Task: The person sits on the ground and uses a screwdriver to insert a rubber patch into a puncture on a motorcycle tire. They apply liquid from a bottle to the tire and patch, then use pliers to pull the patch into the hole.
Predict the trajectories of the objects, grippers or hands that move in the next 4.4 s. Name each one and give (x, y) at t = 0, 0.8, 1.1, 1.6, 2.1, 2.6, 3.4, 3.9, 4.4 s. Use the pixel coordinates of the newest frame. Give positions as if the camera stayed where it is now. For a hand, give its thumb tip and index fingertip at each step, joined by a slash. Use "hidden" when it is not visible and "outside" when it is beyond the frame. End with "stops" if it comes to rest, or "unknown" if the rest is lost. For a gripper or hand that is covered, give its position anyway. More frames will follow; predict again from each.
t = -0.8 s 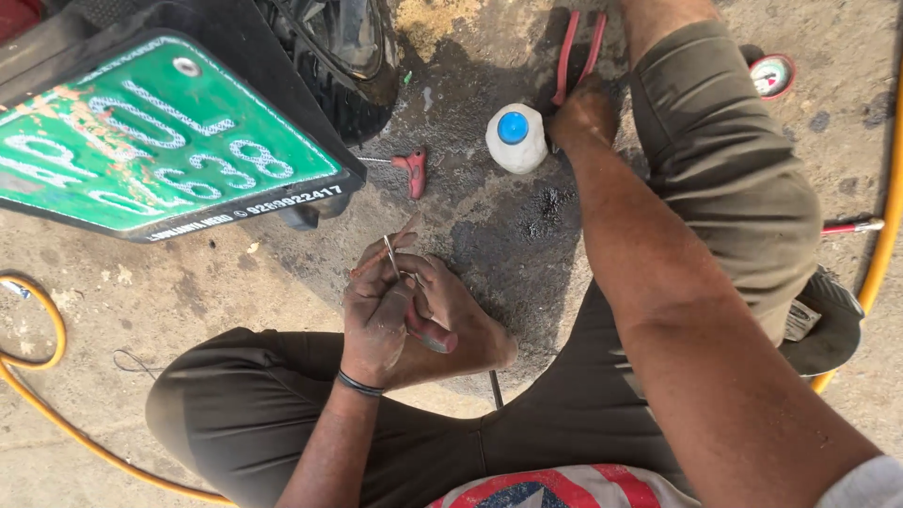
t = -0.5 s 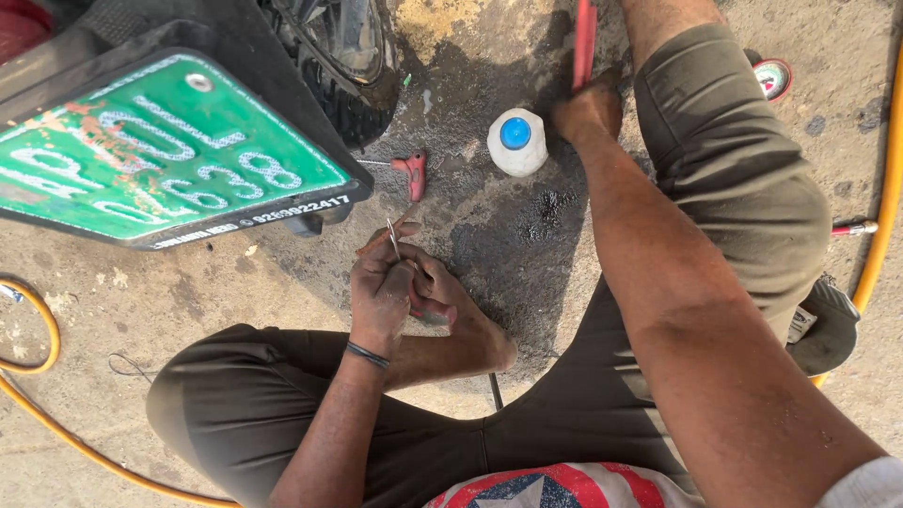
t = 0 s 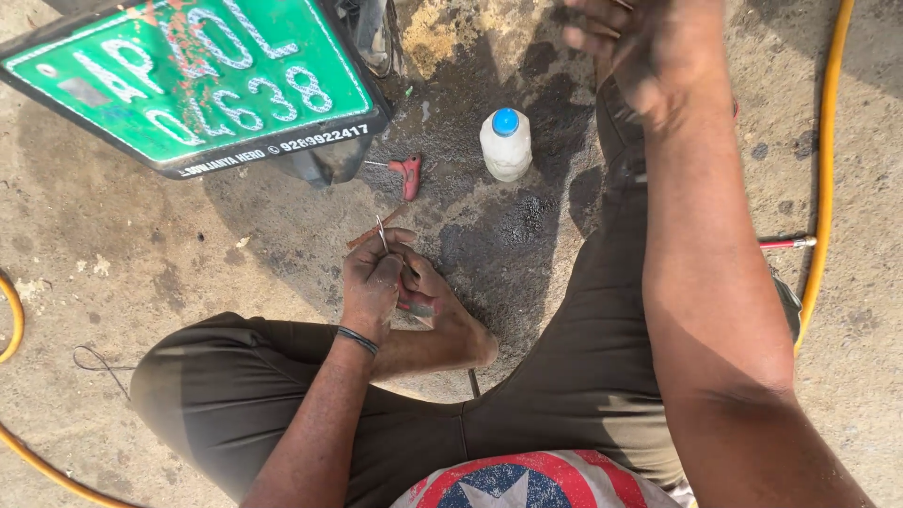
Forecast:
red-handled pliers: (499, 134) (401, 273) (404, 214) (325, 197) (323, 203) (319, 209) (343, 206) (328, 280) (298, 231)
tire plug insertion tool with rubber strip: (394, 265) (358, 265) (361, 268) (245, 305) (244, 312) (252, 308) (262, 304) (300, 291) (245, 334)
left hand: (394, 261)/(411, 240) (383, 227)/(376, 222) (373, 222)/(366, 214) (230, 269)/(239, 268) (230, 277)/(235, 275) (246, 272)/(250, 271) (263, 265)/(267, 262) (310, 260)/(297, 265) (233, 293)/(240, 293)
right hand: outside (385, 289)/(403, 247) (385, 242)/(404, 222) (293, 234)/(341, 195) (307, 234)/(318, 217) (295, 246)/(334, 203) (318, 232)/(329, 225) (330, 311)/(341, 278) (279, 270)/(317, 235)

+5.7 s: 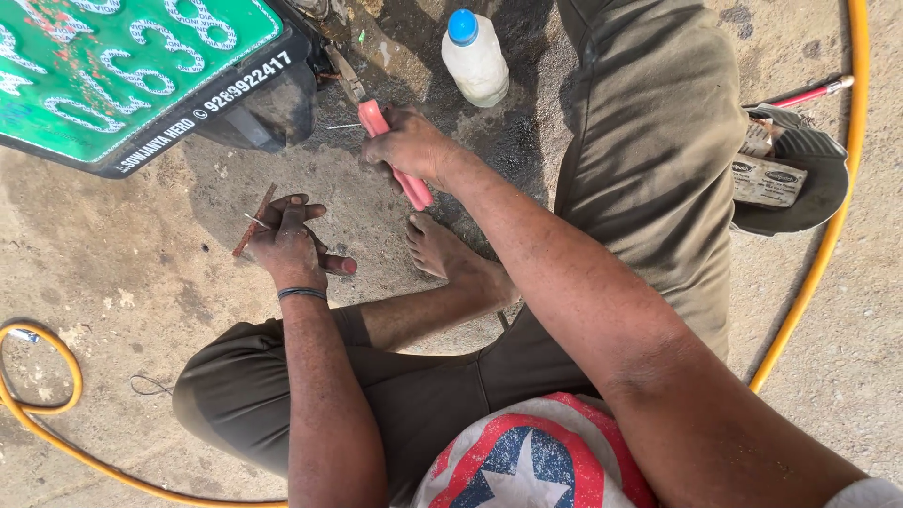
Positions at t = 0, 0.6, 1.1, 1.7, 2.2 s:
red-handled pliers: (377, 127) (454, 144) (523, 136) (571, 136) (571, 136)
tire plug insertion tool with rubber strip: (296, 246) (343, 209) (422, 137) (453, 76) (415, 89)
left hand: (295, 203)/(299, 199) (352, 166)/(359, 168) (416, 86)/(422, 86) (430, 39)/(431, 27) (406, 60)/(393, 30)
right hand: (369, 157)/(373, 156) (431, 169)/(434, 174) (457, 173)/(493, 108) (454, 115)/(469, 64) (394, 97)/(403, 79)

